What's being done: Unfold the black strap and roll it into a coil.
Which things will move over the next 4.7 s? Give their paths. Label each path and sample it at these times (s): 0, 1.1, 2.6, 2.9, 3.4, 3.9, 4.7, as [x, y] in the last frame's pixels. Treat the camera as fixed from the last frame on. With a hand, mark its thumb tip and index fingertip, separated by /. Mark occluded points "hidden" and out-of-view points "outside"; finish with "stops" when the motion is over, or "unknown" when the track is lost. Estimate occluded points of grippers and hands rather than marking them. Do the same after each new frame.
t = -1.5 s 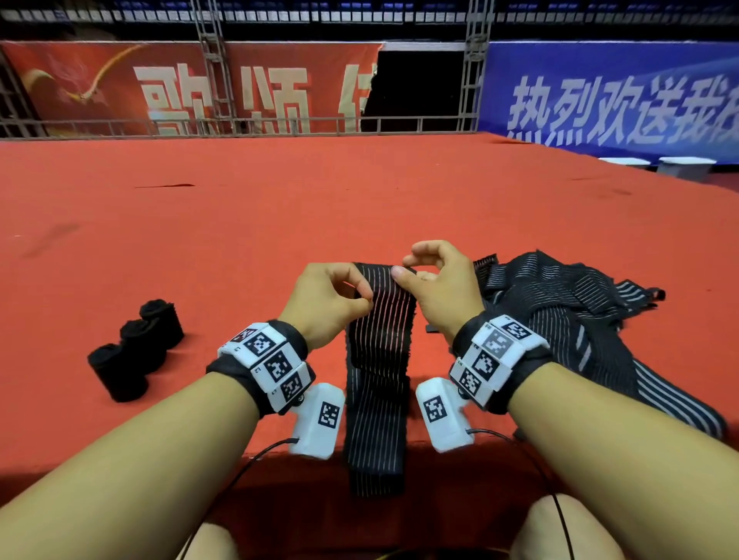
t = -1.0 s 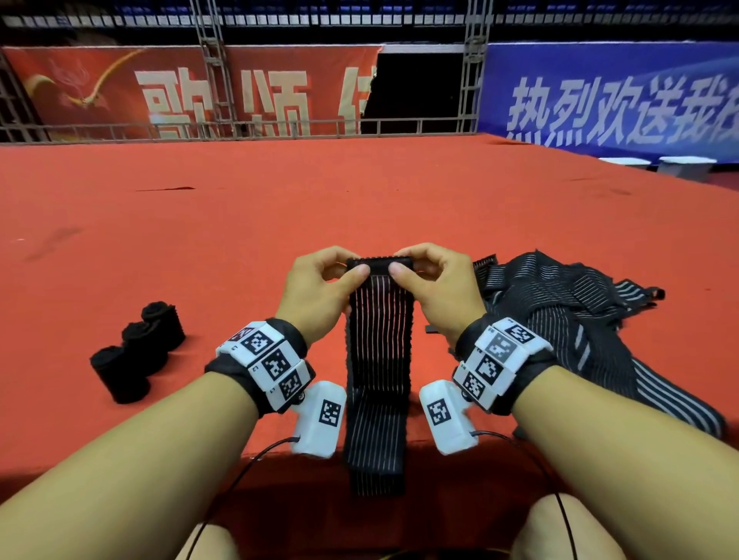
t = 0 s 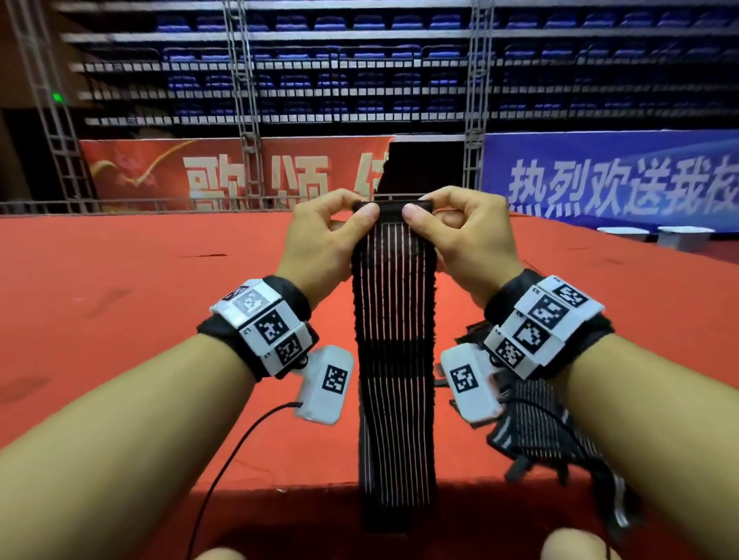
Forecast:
black striped strap: [395, 358] [379, 445] [379, 443] [380, 446] [381, 443] [375, 416] [376, 411]
left hand: [371, 209]/[373, 220] [364, 374]/[362, 376] [369, 435]/[348, 443] [373, 445]/[354, 459] [385, 457]/[368, 434] [372, 410]/[370, 406] [368, 414]/[366, 434]
right hand: [405, 209]/[411, 216] [384, 368]/[392, 378] [395, 442]/[408, 447] [393, 454]/[411, 459] [390, 447]/[400, 434] [384, 446]/[384, 434] [386, 425]/[398, 413]

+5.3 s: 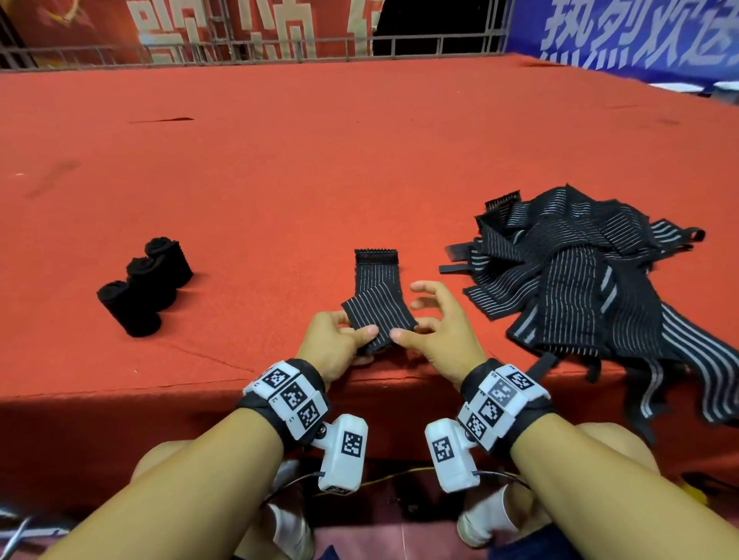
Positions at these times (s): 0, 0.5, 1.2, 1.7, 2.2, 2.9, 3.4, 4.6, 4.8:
left hand: [373, 331]/[373, 323] [374, 299]/[367, 294] [371, 329]/[378, 319] [376, 324]/[377, 320] [379, 331]/[375, 320] [380, 330]/[375, 321] [377, 325]/[377, 326] [384, 326]/[384, 322] [379, 332]/[377, 315]
right hand: [391, 335]/[407, 292] [391, 325]/[392, 315] [388, 341]/[387, 313] [387, 331]/[386, 318] [388, 337]/[387, 326] [391, 335]/[387, 323] [386, 344]/[387, 323] [389, 346]/[384, 322] [391, 331]/[390, 318]

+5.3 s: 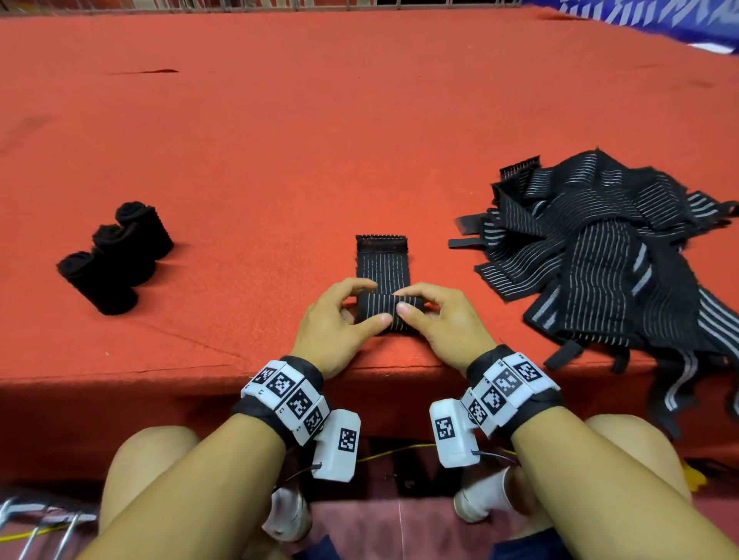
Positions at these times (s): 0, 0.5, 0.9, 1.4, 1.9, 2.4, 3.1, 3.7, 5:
black striped strap: [385, 291] [384, 293] [384, 291] [386, 297] [386, 296] [387, 303] [388, 308] [387, 302] [38, 327]
left hand: [387, 313]/[379, 290] [391, 313]/[380, 286] [383, 306]/[381, 288] [382, 303]/[376, 294] [381, 296]/[374, 286] [383, 301]/[377, 286] [393, 338]/[382, 271] [392, 307]/[379, 294] [58, 352]/[40, 306]
right hand: [396, 305]/[391, 295] [394, 304]/[389, 292] [397, 319]/[394, 296] [398, 309]/[397, 288] [396, 310]/[393, 290] [397, 317]/[397, 284] [405, 285]/[407, 300] [402, 301]/[396, 301] [79, 367]/[70, 307]

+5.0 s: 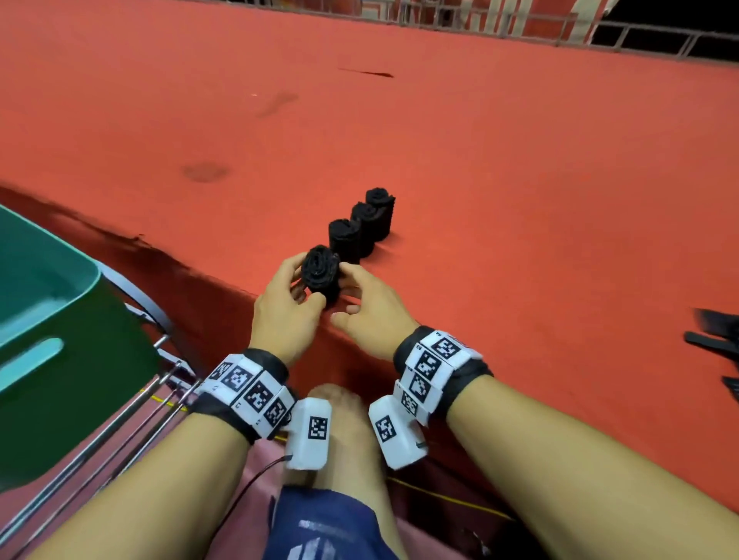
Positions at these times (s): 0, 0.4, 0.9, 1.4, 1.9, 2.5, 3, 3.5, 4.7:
black striped strap: outside outside outside outside outside outside outside outside [725, 328]
left hand: [320, 297]/[319, 255] [317, 287]/[312, 254] [354, 267]/[358, 240] [603, 345]/[611, 331] outside outside outside outside outside
right hand: [331, 316]/[334, 264] [319, 313]/[331, 264] [365, 300]/[374, 263] [615, 350]/[622, 323] outside outside outside outside outside

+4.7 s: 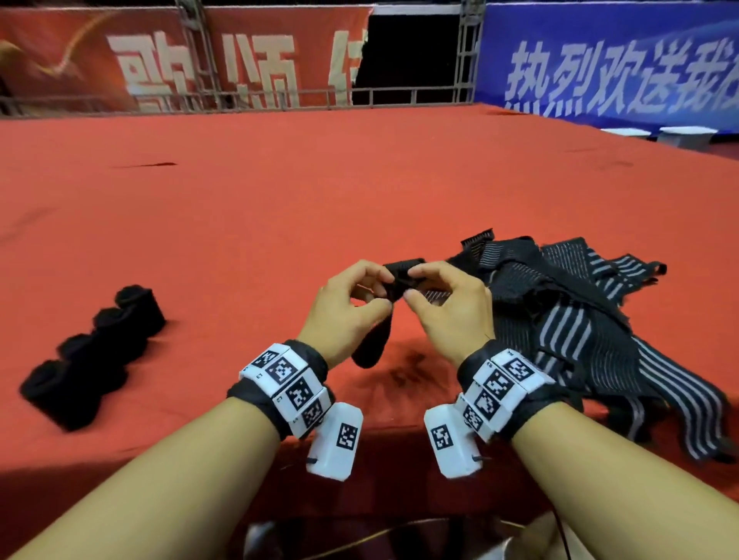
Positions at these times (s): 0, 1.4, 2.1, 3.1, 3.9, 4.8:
black striped strap: [387, 306] [373, 364] [379, 353] [355, 376] [361, 355] [364, 381]
left hand: [388, 304]/[393, 286] [370, 281]/[372, 265] [327, 235]/[336, 239] [348, 279]/[344, 277] [343, 264]/[345, 261] [347, 312]/[351, 310]
right hand: [408, 292]/[407, 276] [381, 269]/[377, 275] [390, 309]/[402, 327] [377, 288]/[382, 310] [372, 274]/[368, 278] [366, 321]/[363, 313]

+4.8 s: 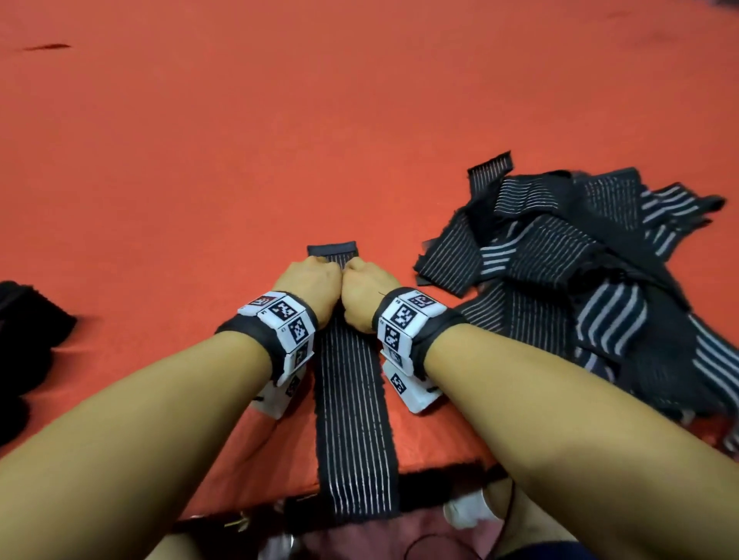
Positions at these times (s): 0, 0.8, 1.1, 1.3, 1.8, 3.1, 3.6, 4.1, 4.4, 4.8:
black striped strap: [350, 387] [358, 445] stops
black striped strap: hidden [499, 307] [499, 309] [483, 241] [457, 262] [527, 246] [447, 265] [428, 283] [401, 276] [399, 258]
left hand: [322, 292]/[327, 286] [524, 396]/[521, 356] [490, 315]/[502, 309] [453, 243]/[445, 253] [458, 291]/[463, 216] [498, 260]/[517, 255] [416, 230]/[442, 226] [402, 251]/[449, 249] [386, 182]/[358, 165] [361, 156]/[394, 32]
right hand: [347, 302]/[342, 288] [539, 317]/[523, 308] [504, 296]/[509, 305] [476, 292]/[489, 281] [478, 275]/[465, 254] [533, 281]/[543, 264] [558, 258]/[575, 257] [461, 186]/[463, 231] [451, 198]/[482, 129] [441, 122]/[467, 54]

